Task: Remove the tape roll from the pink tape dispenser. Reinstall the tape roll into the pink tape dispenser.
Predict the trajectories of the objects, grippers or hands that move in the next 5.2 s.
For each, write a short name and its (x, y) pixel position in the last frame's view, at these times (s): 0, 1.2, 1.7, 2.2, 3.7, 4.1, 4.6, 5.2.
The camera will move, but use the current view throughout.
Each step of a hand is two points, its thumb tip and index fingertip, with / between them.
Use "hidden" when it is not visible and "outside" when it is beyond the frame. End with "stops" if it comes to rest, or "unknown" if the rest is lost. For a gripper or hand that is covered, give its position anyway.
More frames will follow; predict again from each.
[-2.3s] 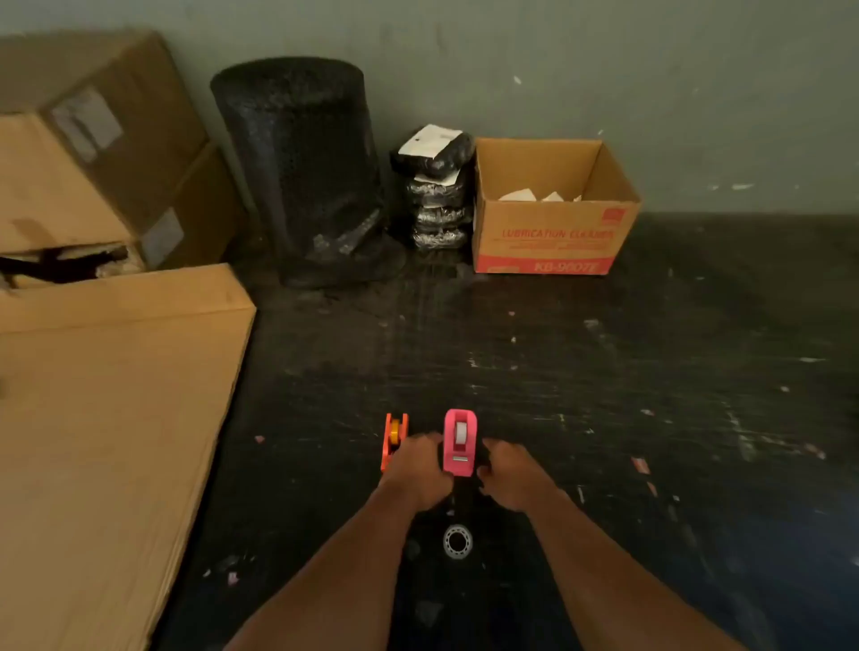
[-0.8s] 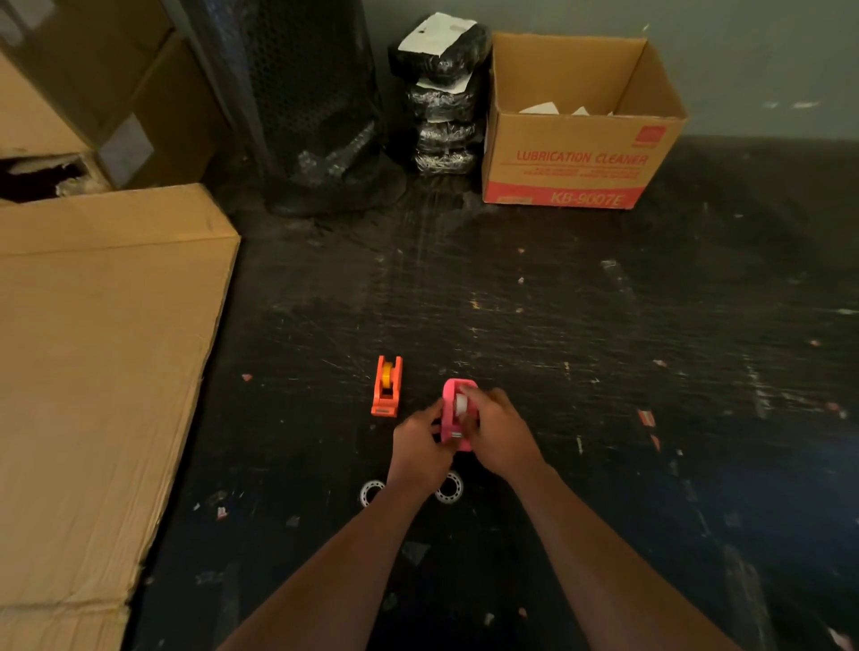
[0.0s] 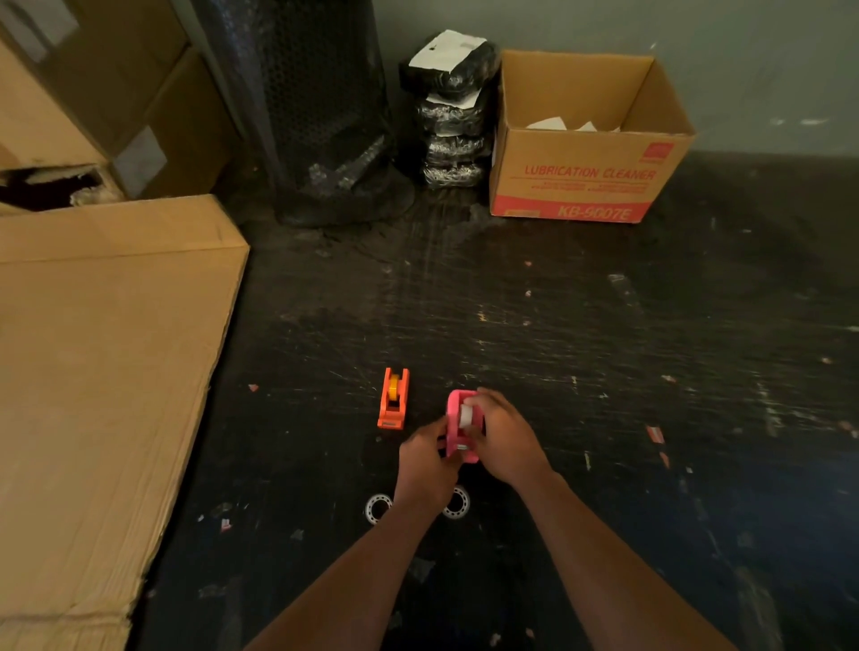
pink tape dispenser: (463, 425) (458, 462) (458, 462) (458, 462) (458, 462) (458, 462) (460, 435) (462, 426)
white tape roll: (466, 416) (479, 442) (493, 499) hidden (504, 494) stops
white tape roll: (456, 502) (456, 502) (456, 502) (460, 488) (480, 413) (475, 417) (472, 414) (468, 415)
small tape spool hub: hidden (453, 437) (453, 442) (443, 442) (465, 414) hidden hidden hidden
left hand: (459, 451)/(464, 424) (454, 443)/(459, 424) (451, 447)/(455, 426) (446, 443)/(450, 426) (462, 421)/(469, 402) (459, 423)/(463, 406) (446, 430)/(458, 417) (454, 457)/(447, 409)
right hand: (466, 432)/(467, 395) (477, 461)/(483, 432) (476, 504)/(488, 462) (452, 501)/(454, 472) (475, 432)/(477, 389) (470, 437)/(471, 397) (471, 432)/(468, 396) (473, 424)/(468, 394)

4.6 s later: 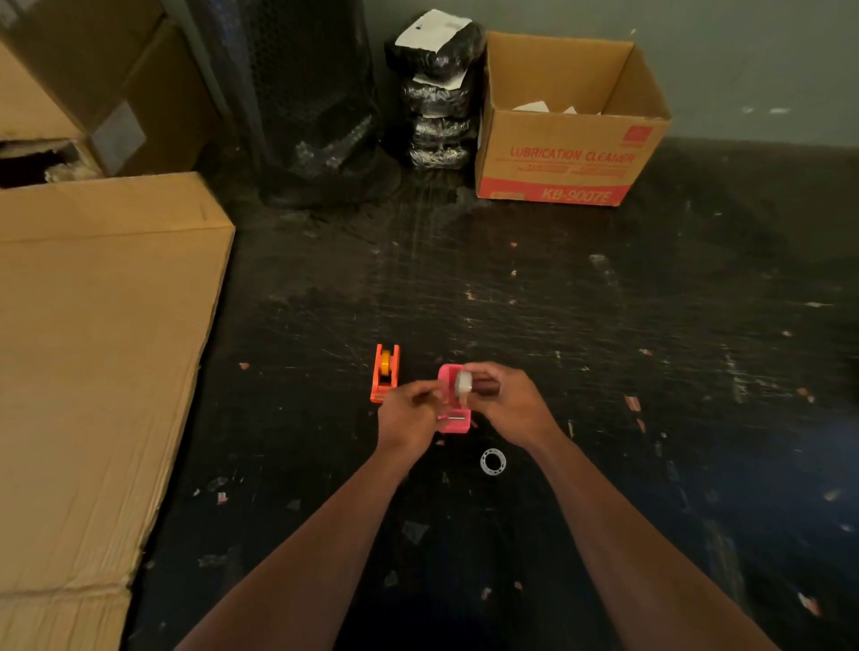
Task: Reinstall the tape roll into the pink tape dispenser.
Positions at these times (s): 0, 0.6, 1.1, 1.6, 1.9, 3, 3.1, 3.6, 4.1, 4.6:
left hand: (438, 400)/(449, 388) (445, 427)/(438, 382) (442, 418)/(439, 378) (450, 396)/(450, 394) (454, 391)/(455, 397) (455, 427)/(456, 418) (455, 425)/(458, 418) (455, 423)/(459, 417) (458, 430)/(445, 412) (437, 424)/(439, 381)

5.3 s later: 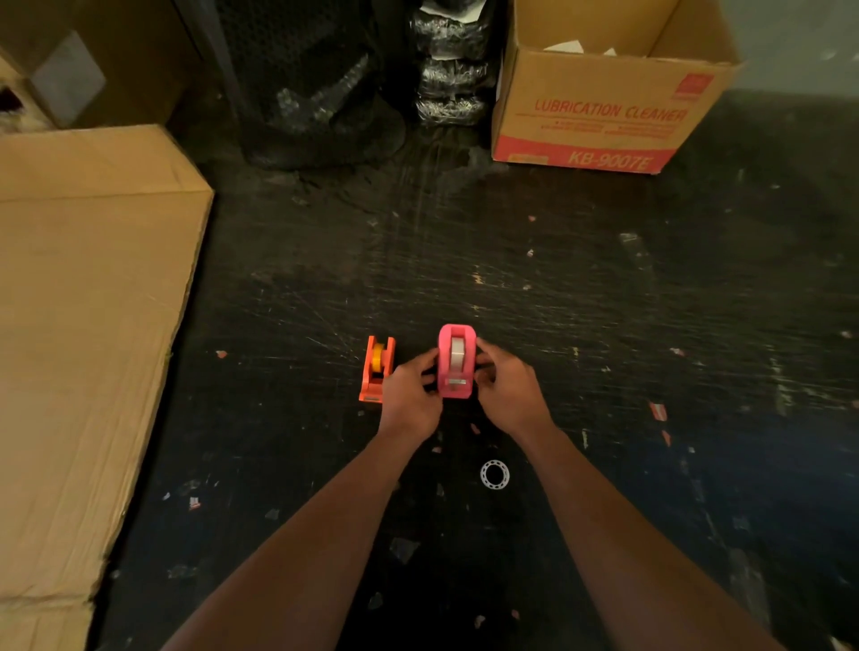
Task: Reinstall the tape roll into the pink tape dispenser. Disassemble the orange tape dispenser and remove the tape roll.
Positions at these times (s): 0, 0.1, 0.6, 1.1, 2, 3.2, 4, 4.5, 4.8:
orange tape dispenser body: (378, 369) (378, 369) (383, 368) (381, 415) (395, 496) (419, 510) (428, 527) (421, 501) (410, 481)
orange dispenser side piece: (368, 368) (368, 368) (369, 366) (351, 426) (277, 526) outside stops
white tape roll: (358, 487) (358, 487) (358, 487) (358, 487) (358, 487) hidden (367, 486) (364, 462) (378, 445)
yellow tape roll: (377, 357) (377, 357) (380, 356) (373, 401) (384, 488) (332, 548) (323, 611) stops
left hand: (436, 395)/(437, 347) (429, 394)/(429, 350) (362, 366)/(375, 358) (362, 416)/(358, 405) (311, 495)/(295, 463) (355, 548)/(346, 499) (361, 512)/(366, 464) (369, 478)/(360, 426) (366, 477)/(369, 421)
right hand: (484, 373)/(467, 339) (483, 369)/(474, 338) (397, 381)/(382, 369) (399, 406)/(390, 410) (396, 499)/(401, 448) (420, 518)/(428, 462) (425, 532)/(435, 477) (421, 505)/(431, 450) (409, 487)/(419, 427)

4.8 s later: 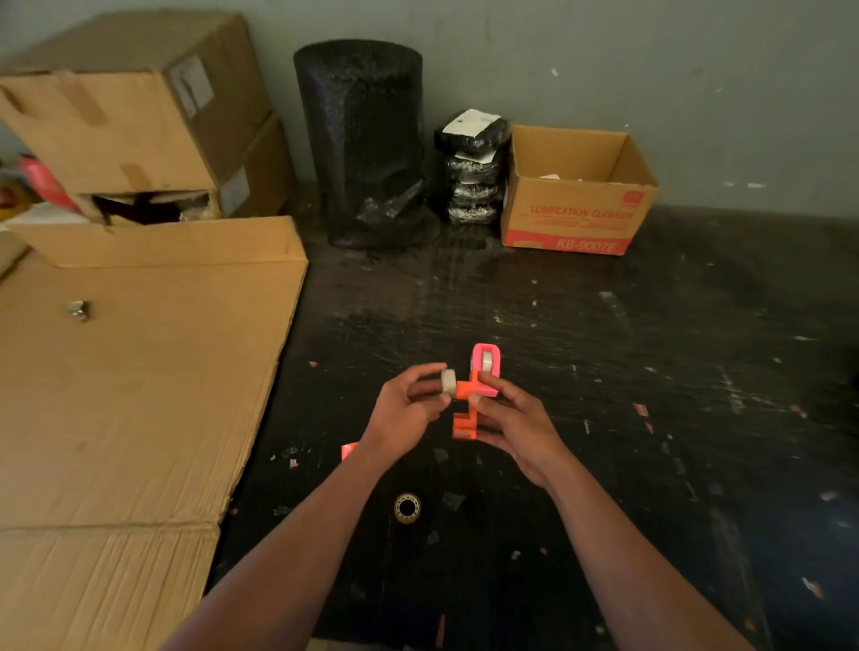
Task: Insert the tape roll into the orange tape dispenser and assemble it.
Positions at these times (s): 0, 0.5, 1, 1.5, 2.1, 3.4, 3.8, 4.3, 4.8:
orange tape dispenser body: (468, 408) (470, 407) (468, 406) (468, 413) (469, 408) (467, 394) (458, 389) (456, 381) (445, 404)
orange dispenser side piece: (349, 451) (349, 451) hidden hidden (422, 397) (446, 380) (443, 379) (444, 370) (434, 393)
white tape roll: (448, 383) (458, 386) (465, 385) (464, 393) (465, 388) (464, 373) (455, 372) (456, 366) (443, 392)
left hand: (443, 397)/(444, 364) (446, 405)/(452, 371) (449, 383)/(460, 363) (377, 462)/(358, 426) (435, 403)/(416, 369) (451, 379)/(446, 352) (438, 378)/(447, 355) (432, 386)/(444, 365) (426, 411)/(436, 394)
right hand: (472, 399)/(474, 371) (473, 397)/(473, 371) (472, 395)/(472, 368) (472, 403)/(473, 380) (472, 397)/(474, 373) (469, 382)/(473, 358) (462, 382)/(463, 358) (463, 376)/(467, 349) (455, 403)/(450, 389)

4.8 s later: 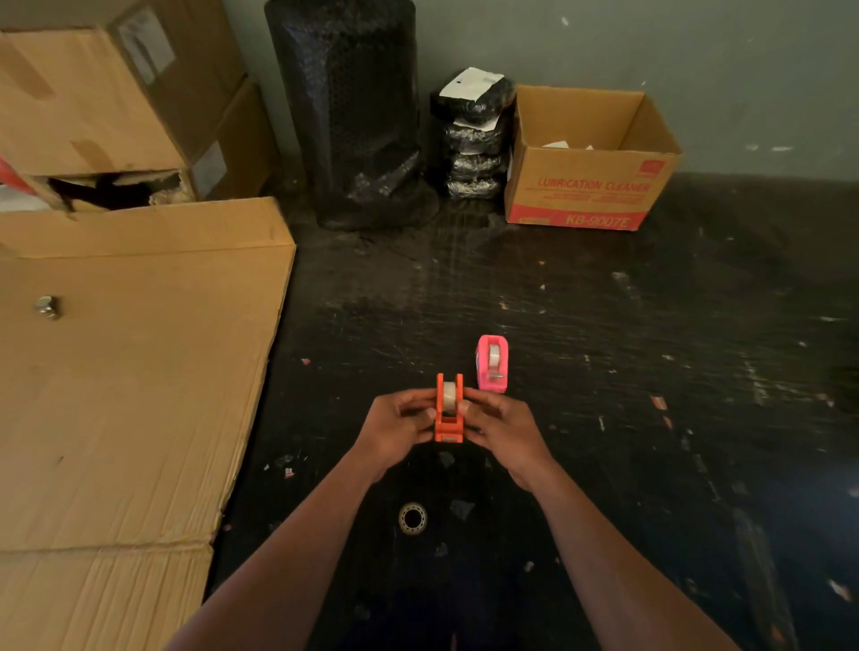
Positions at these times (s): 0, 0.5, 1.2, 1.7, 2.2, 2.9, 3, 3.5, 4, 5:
orange tape dispenser body: (451, 409) (438, 435) (444, 429) (444, 429) (446, 428) (443, 426) (444, 426) (443, 426) (442, 425) (442, 369)
orange dispenser side piece: (440, 407) (430, 431) (436, 422) (436, 420) (436, 417) (433, 420) (433, 421) (433, 423) (433, 423) (433, 368)
white tape roll: (450, 396) (439, 423) (444, 416) (444, 415) (444, 414) (442, 413) (442, 414) (442, 414) (441, 412) (441, 358)
left hand: (430, 417)/(442, 397) (427, 436)/(439, 417) (435, 417)/(439, 405) (441, 422)/(443, 414) (438, 414)/(439, 412) (444, 438)/(429, 425) (443, 441)/(428, 426) (438, 466)/(427, 442) (418, 433)/(429, 406) (425, 375)/(428, 355)
right hand: (463, 409)/(457, 392) (451, 443)/(439, 426) (456, 435)/(450, 395) (456, 433)/(451, 394) (455, 429)/(455, 394) (452, 430)/(454, 391) (452, 428)/(454, 390) (453, 429)/(454, 389) (454, 429)/(450, 407) (459, 370)/(450, 359)

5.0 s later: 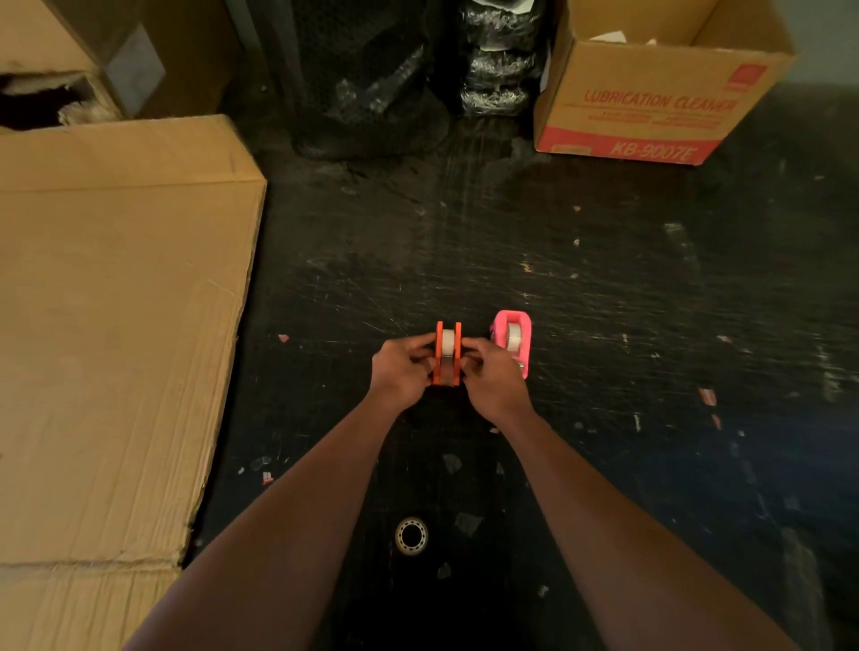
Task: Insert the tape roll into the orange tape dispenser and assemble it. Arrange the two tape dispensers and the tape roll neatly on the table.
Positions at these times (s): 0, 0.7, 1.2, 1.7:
white tape roll: hidden hidden (533, 489) (424, 417)
yellow tape roll: (411, 536) (411, 536) (415, 528) (361, 418)
left hand: (428, 364)/(431, 336) (439, 505)/(429, 462) (424, 548)/(417, 509) (364, 438)/(358, 399)
right hand: (470, 359)/(458, 343) (524, 473)/(524, 427) (532, 503)/(527, 457) (421, 431)/(420, 398)

